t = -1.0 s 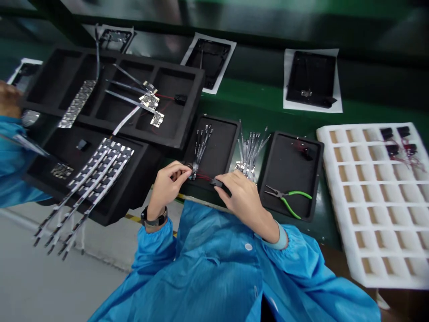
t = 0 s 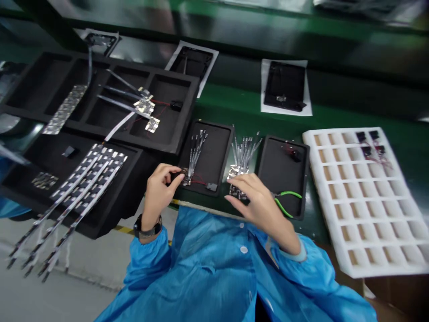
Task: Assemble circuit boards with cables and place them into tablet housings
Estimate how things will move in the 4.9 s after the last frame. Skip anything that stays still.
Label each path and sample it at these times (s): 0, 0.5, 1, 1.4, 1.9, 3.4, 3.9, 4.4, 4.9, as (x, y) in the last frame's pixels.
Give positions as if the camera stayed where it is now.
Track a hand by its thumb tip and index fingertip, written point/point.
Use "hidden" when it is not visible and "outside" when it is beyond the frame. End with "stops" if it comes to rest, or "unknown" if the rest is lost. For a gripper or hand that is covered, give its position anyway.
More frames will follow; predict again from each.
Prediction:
small circuit board with ribbon cable: hidden hidden (237, 174) (244, 174) (252, 171) (255, 168) (255, 170) (254, 173) (254, 174)
small black speaker with red wires: (296, 157) (300, 157) (304, 159) (303, 167) hidden hidden hidden hidden hidden
left hand: (182, 174)/(181, 173) (226, 179)/(227, 177) (232, 180)/(233, 178) (240, 174)/(240, 177) (251, 172)/(248, 171) (255, 167)/(252, 167) (256, 170)/(252, 169) (256, 174)/(252, 174) (254, 176)/(252, 175)
right hand: (230, 193)/(227, 182) (298, 159)/(307, 157) (302, 162)/(298, 158) (299, 164)/(295, 168) (279, 165)/(272, 167) (258, 175)/(253, 180) (259, 175)/(254, 180) (257, 178)/(255, 184) (256, 178)/(256, 186)

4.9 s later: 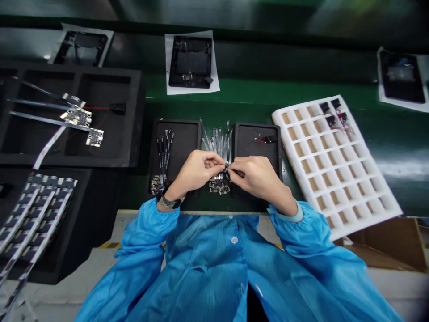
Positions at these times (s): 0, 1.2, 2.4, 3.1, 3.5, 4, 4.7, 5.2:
small circuit board with ribbon cable: (227, 166) (227, 170) (165, 181) (165, 183) (164, 184) (163, 182) stops
left hand: (226, 169)/(225, 168) (228, 175)/(224, 172) (160, 185)/(159, 188) (158, 185)/(159, 188) (156, 185)/(156, 185) (155, 183)/(156, 182) (140, 192)/(143, 190) (178, 179)/(180, 179)
right hand: (230, 169)/(232, 177) (225, 176)/(230, 179) (186, 189)/(180, 188) (185, 189)/(185, 184) (188, 189)/(186, 186) (187, 188)/(186, 184) (186, 194)/(185, 186) (284, 143)/(286, 136)

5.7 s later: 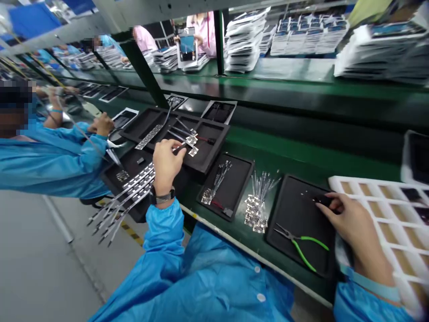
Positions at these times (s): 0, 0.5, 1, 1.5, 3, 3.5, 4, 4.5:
circuit board with ribbon cable and wired speaker: (192, 140) (192, 140) (191, 141) (194, 140) (271, 113) (405, 151) (348, 162) (338, 156)
left hand: (185, 150)/(183, 149) (194, 151)/(192, 153) (191, 149)/(192, 152) (190, 143)/(191, 145) (277, 108)/(280, 112) outside (383, 171)/(373, 164) (358, 144)/(356, 143)
right hand: (317, 200)/(325, 199) (311, 197)/(308, 184) (213, 140)/(214, 137) (211, 136)/(213, 140) (263, 157)/(268, 144) (344, 308)/(336, 297) (333, 297)/(335, 287) (351, 300)/(344, 289)

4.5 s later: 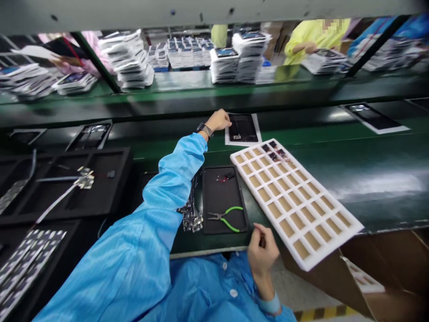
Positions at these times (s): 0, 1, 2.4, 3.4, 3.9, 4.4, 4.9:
small circuit board with ribbon cable: hidden (175, 208) (183, 193) (184, 192) (187, 195) (187, 199) (187, 200)
small black speaker with red wires: (229, 176) (224, 176) (213, 178) stops
left hand: (229, 127)/(229, 126) (173, 215)/(175, 210) (180, 193)/(180, 195) (182, 191)/(182, 194) (186, 194)/(184, 195) (186, 197)/(185, 199) (186, 199)/(185, 201)
right hand: (258, 231)/(254, 227) (227, 176)/(228, 176) (186, 191)/(189, 194) (189, 190)/(191, 194) (188, 196)/(190, 200) (189, 199)/(191, 204) (186, 202)/(191, 204)

